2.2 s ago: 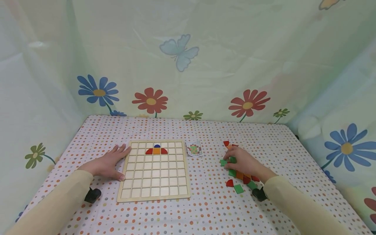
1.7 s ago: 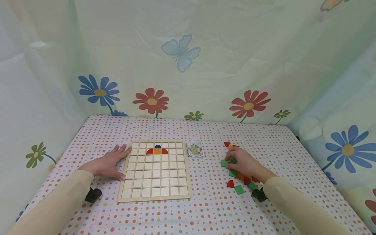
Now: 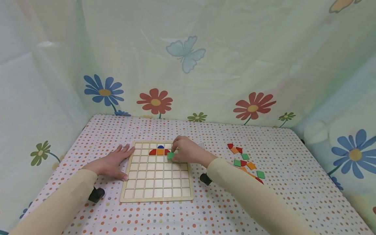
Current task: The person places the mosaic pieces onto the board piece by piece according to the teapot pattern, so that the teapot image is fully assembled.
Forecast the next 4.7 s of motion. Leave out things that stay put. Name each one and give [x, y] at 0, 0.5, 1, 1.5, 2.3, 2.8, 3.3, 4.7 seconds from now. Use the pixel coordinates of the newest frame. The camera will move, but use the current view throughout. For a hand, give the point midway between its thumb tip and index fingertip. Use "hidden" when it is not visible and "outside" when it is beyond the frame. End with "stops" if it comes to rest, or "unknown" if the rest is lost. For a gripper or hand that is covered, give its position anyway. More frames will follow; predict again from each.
green square mosaic tile: [170, 156] [157, 158] [153, 159] stops
right hand: [181, 157] [167, 159] [164, 161] [163, 161] [162, 159] [162, 156] [161, 158] [193, 148]

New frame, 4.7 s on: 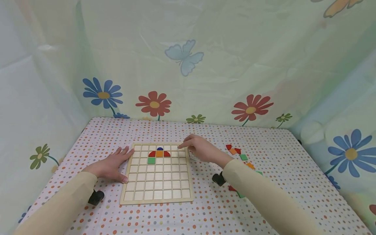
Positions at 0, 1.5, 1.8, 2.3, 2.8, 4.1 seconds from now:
green square mosaic tile: [236, 164] [236, 164] [236, 163] [235, 163] [228, 158] [173, 159]
right hand: [192, 149] [245, 164] [246, 165] [245, 165] [238, 160] [184, 160]

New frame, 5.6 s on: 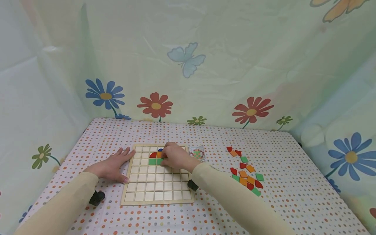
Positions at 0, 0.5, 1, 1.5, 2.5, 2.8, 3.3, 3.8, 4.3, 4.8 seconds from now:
green square mosaic tile: [244, 159] [244, 159] [244, 159] [244, 159] [244, 159] [244, 159] [244, 159] [245, 159] [231, 156] [209, 156]
right hand: [170, 163] [171, 163] [170, 160] [184, 152] [246, 153] [255, 157] [254, 160] [254, 160] [241, 158] [219, 157]

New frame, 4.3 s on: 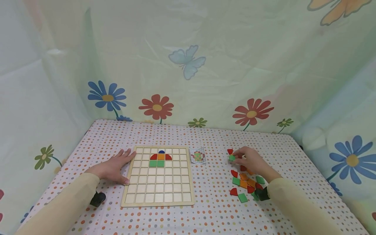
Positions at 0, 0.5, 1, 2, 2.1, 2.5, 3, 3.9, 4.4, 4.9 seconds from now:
green square mosaic tile: [231, 158] [210, 158] [191, 158] [170, 162] stops
right hand: [242, 160] [219, 159] [201, 159] [179, 164] [179, 165] [178, 165] [178, 164] [177, 164] [180, 160] [204, 160]

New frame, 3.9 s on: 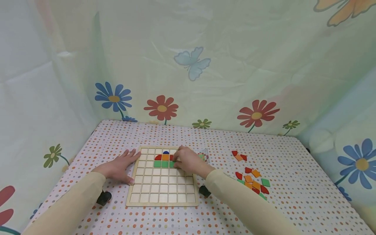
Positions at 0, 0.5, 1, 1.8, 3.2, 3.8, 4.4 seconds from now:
green square mosaic tile: [266, 183] [266, 183] [266, 183] [266, 183] [266, 182] [242, 171] [201, 165]
right hand: [181, 164] [184, 161] [208, 161] [267, 175] [276, 182] [252, 174] [211, 167]

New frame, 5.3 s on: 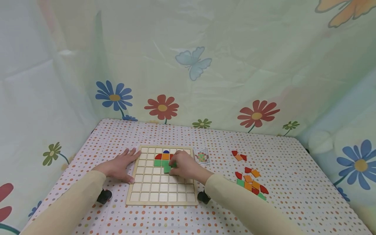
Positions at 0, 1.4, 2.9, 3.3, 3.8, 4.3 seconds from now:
right hand: [178, 170] [174, 172] [224, 159] [246, 166] [263, 171] [266, 174]

